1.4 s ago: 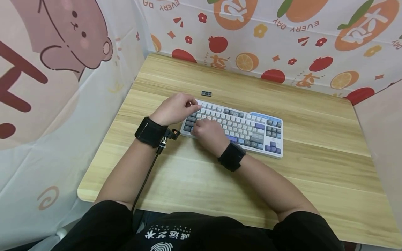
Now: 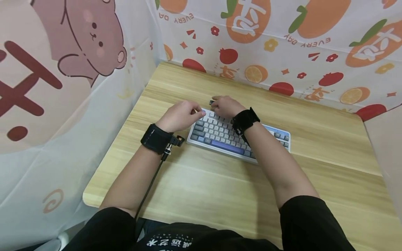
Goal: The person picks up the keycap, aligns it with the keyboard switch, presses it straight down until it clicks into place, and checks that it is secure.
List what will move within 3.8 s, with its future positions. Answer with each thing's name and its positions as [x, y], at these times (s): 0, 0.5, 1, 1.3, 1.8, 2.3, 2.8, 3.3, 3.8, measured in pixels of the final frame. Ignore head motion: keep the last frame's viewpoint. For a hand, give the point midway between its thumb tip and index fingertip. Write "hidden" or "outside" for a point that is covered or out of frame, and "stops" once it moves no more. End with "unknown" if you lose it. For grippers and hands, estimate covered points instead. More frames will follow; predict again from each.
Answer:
dark gray keycap: [213, 102] [222, 106] [233, 111] [234, 118] [239, 129] [251, 138] [272, 145] hidden hidden
left hand: [194, 114] [198, 119] [209, 116] [219, 116] [227, 126] [228, 136] [225, 133] [225, 134] [223, 128]
right hand: [202, 108] [220, 112] [220, 110] [221, 114] [225, 130] [242, 137] [258, 144] [258, 146] [259, 148]

